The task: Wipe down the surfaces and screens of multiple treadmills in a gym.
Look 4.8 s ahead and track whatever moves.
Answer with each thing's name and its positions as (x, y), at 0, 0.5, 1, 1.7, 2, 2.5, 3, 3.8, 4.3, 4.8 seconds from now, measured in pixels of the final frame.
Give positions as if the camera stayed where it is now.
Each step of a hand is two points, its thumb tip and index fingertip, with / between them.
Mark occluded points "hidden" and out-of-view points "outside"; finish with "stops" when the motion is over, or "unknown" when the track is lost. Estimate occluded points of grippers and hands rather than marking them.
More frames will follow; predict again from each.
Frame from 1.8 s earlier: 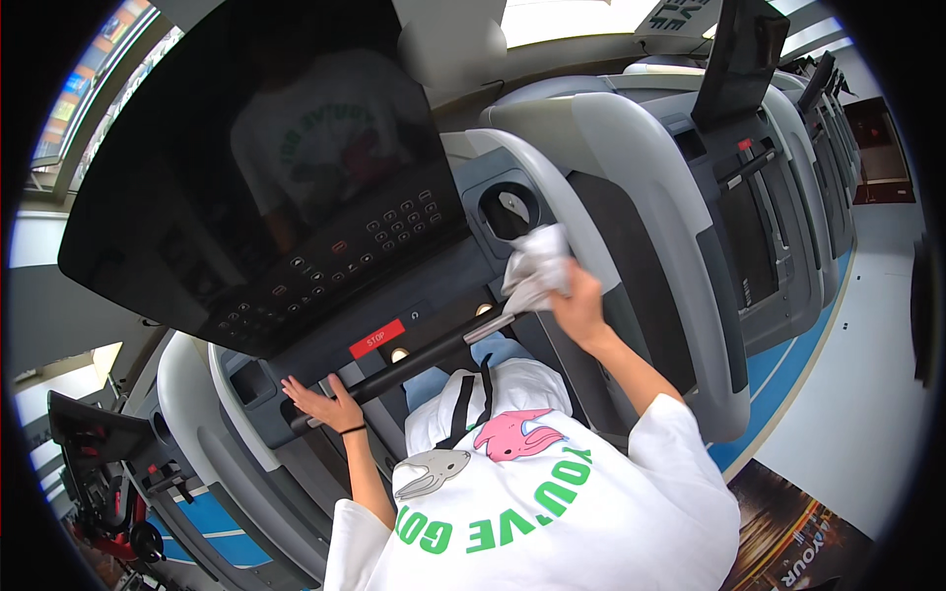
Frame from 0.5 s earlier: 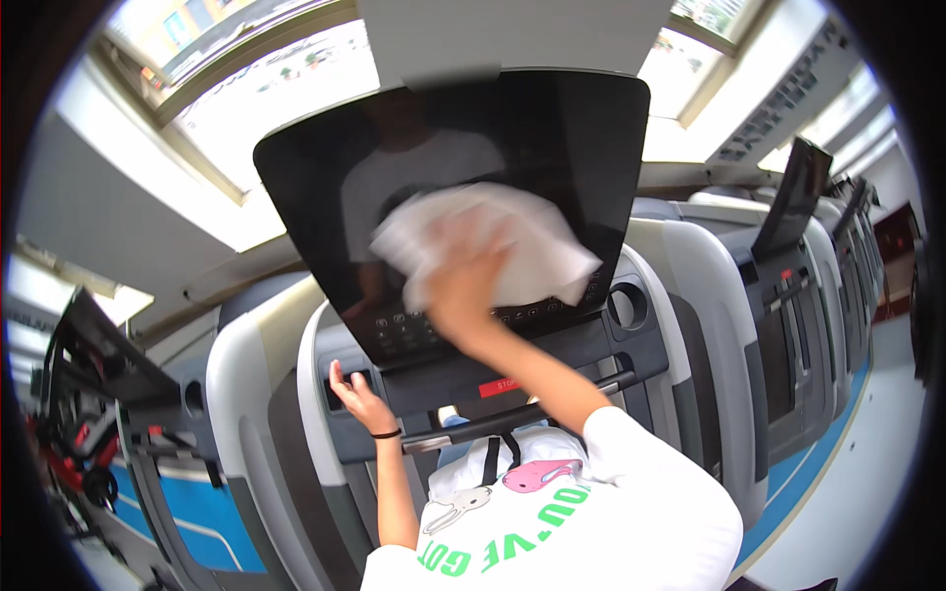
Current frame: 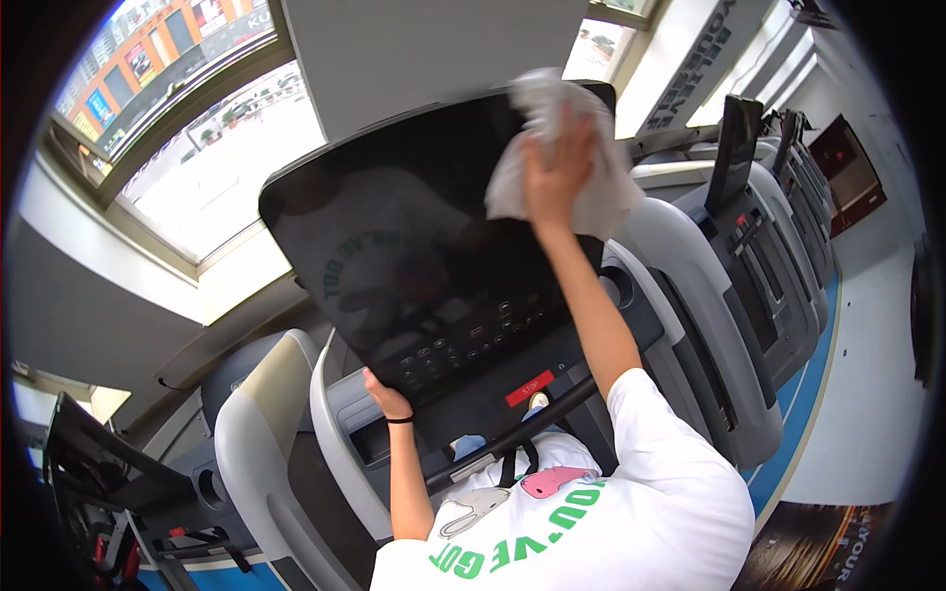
white cleaning cloth: (563, 160) (362, 283) (578, 125) (561, 278) (422, 332) (517, 303) (556, 317) (563, 310) (601, 330) (428, 441)
left hand: (361, 370)/(383, 347) (368, 375)/(379, 353) (352, 375)/(361, 351) (346, 384)/(364, 363) (331, 397)/(349, 366) (348, 428)/(364, 407) (395, 442)/(363, 436) (390, 448)/(368, 442) (388, 448)/(370, 441) (373, 502)/(364, 481)
right hand: (521, 144)/(556, 115) (337, 354)/(298, 331) (526, 142)/(552, 90) (529, 331)/(522, 298) (423, 384)/(387, 380) (529, 348)/(503, 344) (556, 359)/(528, 345) (562, 349)/(544, 335) (575, 358)/(567, 339) (413, 487)/(391, 469)

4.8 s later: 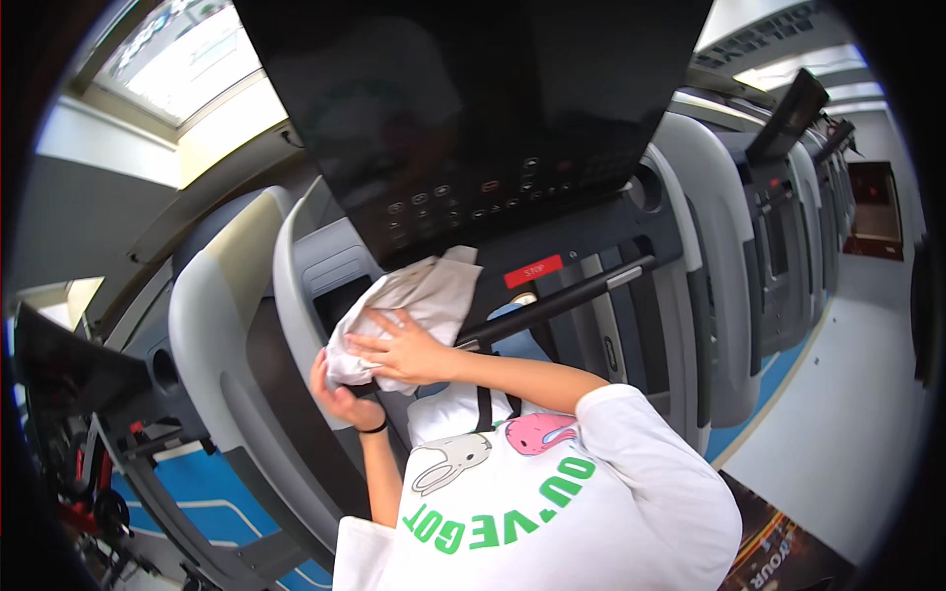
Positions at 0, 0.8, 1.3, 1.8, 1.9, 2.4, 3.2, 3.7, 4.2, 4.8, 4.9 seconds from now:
white cleaning cloth: (405, 316) (584, 263) (769, 294) (683, 294) (683, 294) (673, 241) (609, 139) (668, 305) (677, 374) (609, 169) (609, 176)
left hand: (334, 388)/(326, 360) (507, 326)/(502, 309) (533, 307)/(509, 296) (557, 307)/(538, 294) (555, 307)/(537, 295) (558, 316)/(541, 301) (565, 311)/(544, 299) (550, 294)/(526, 277) (545, 292)/(518, 281) (552, 319)/(528, 301) (550, 321)/(526, 303)
right hand: (381, 369)/(359, 346) (581, 307)/(570, 280) (768, 304)/(759, 298) (668, 300)/(675, 274) (670, 297)/(675, 273) (666, 223)/(664, 200) (613, 127)/(608, 136) (677, 314)/(673, 291) (681, 375)/(664, 378) (608, 189)/(598, 198) (609, 197)/(599, 206)

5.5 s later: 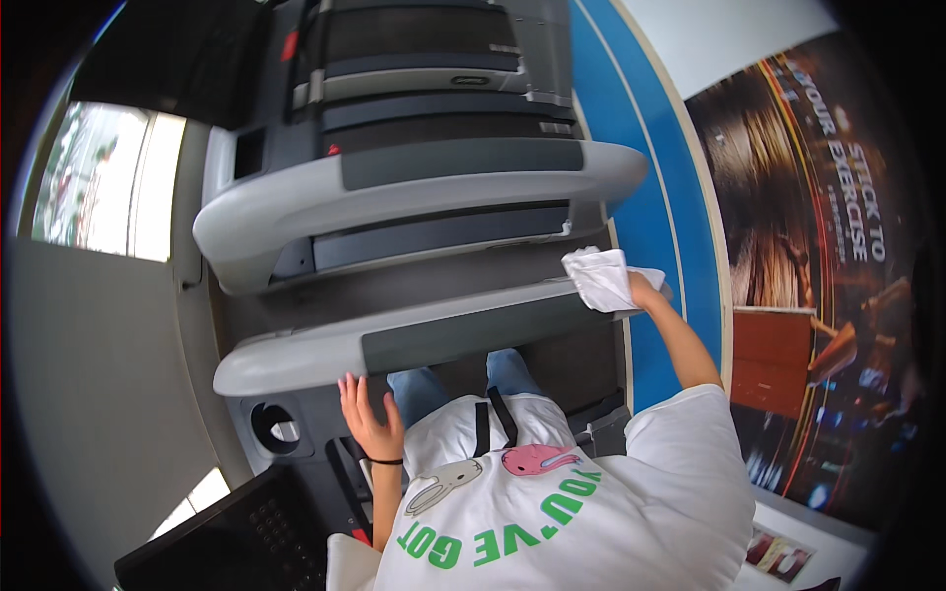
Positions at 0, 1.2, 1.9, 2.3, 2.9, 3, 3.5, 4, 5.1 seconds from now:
white cleaning cloth: (606, 279) (624, 293) (494, 315) (581, 289) (550, 193) (497, 160) (518, 161) (600, 176) (585, 224)
left hand: (381, 403)/(364, 386) (612, 319)/(616, 290) (486, 353)/(476, 306) (579, 310)/(579, 272) (512, 191)/(495, 169) (474, 161)/(452, 140) (530, 152)/(503, 132) (617, 174)/(605, 159) (580, 207)/(569, 205)
right hand: (602, 286)/(603, 282) (620, 326)/(626, 287) (488, 347)/(489, 304) (623, 339)/(638, 313) (649, 389)/(649, 382) (653, 389)/(652, 383) (656, 435)/(655, 433) (637, 420)/(637, 416) (630, 401)/(629, 396)

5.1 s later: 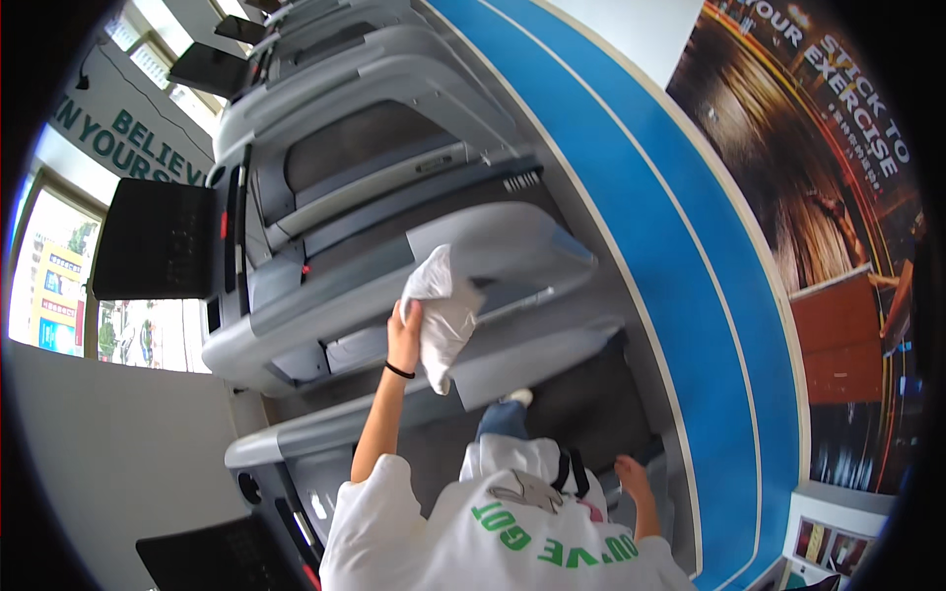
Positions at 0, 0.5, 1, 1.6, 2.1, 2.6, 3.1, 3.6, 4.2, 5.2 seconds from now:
white cleaning cloth: (442, 315) (472, 372) (469, 381) (555, 361) (549, 342) (560, 343) (560, 350) (708, 342) (736, 422) outside
left hand: (421, 304)/(425, 301) (444, 361)/(423, 333) (468, 393)/(449, 350) (554, 377)/(542, 347) (545, 355)/(535, 330) (565, 337)/(560, 327) (553, 342)/(546, 338) (697, 346)/(691, 337) (736, 439)/(723, 427) (711, 563)/(715, 562)
right hand: (615, 466)/(618, 459) (607, 515)/(609, 509) (610, 524)/(610, 521) (629, 489)/(627, 488) (668, 483)/(669, 478) (712, 403)/(714, 395) (677, 320)/(672, 309) (698, 313)/(681, 314) (724, 413)/(714, 417) outside

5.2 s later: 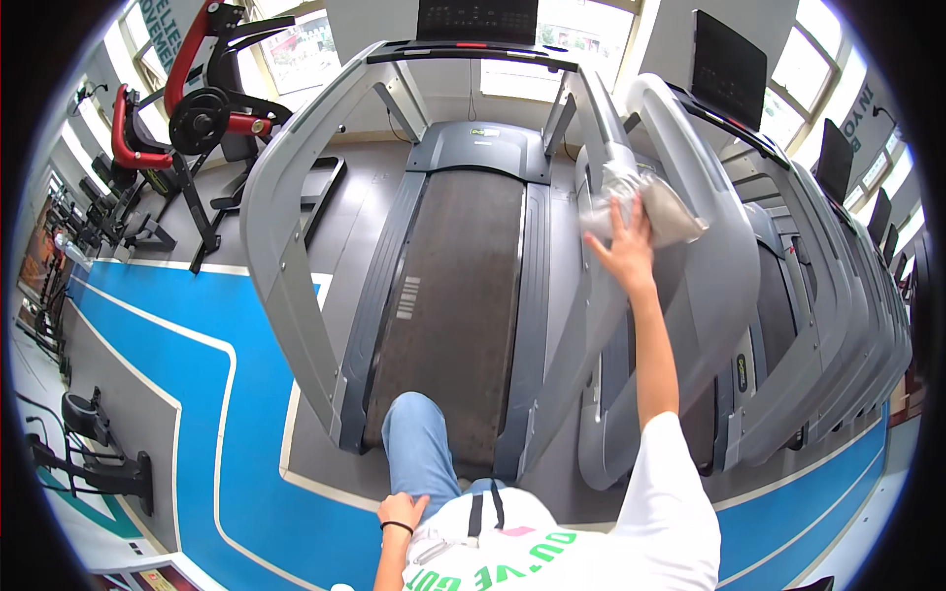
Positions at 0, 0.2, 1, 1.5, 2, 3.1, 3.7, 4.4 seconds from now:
white cleaning cloth: (641, 207) (615, 201) (630, 222) (583, 110) (580, 87) (565, 78) (413, 67) (443, 73)
left hand: (428, 501)/(412, 509) (429, 483)/(422, 480) outside outside (402, 87)/(405, 94) (341, 90)/(324, 95) (356, 85)/(339, 89) (352, 83)/(332, 92)
right hand: (597, 230)/(617, 201) (614, 231)/(624, 204) (610, 230)/(660, 219) (588, 105)/(604, 115) (557, 85)/(582, 84) (545, 82)/(565, 74) (391, 78)/(405, 63) (425, 86)/(430, 70)

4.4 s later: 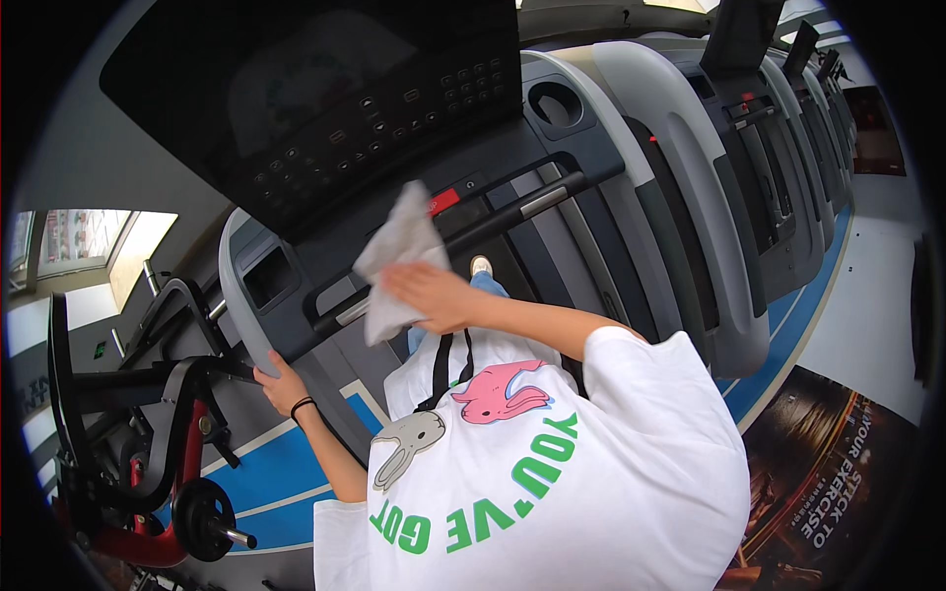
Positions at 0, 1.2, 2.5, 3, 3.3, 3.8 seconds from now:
white cleaning cloth: (402, 262) (588, 192) (554, 154) (292, 274) (268, 228) (292, 300)
left hand: (272, 351)/(255, 368) (268, 358)/(253, 374) (281, 352)/(262, 369) (295, 346)/(270, 365) (294, 344)/(270, 364) (289, 357)/(273, 362)
right hand: (415, 321)/(387, 283) (575, 201)/(587, 181) (551, 188)/(539, 159) (296, 314)/(278, 280) (248, 240)/(256, 212) (308, 334)/(281, 300)

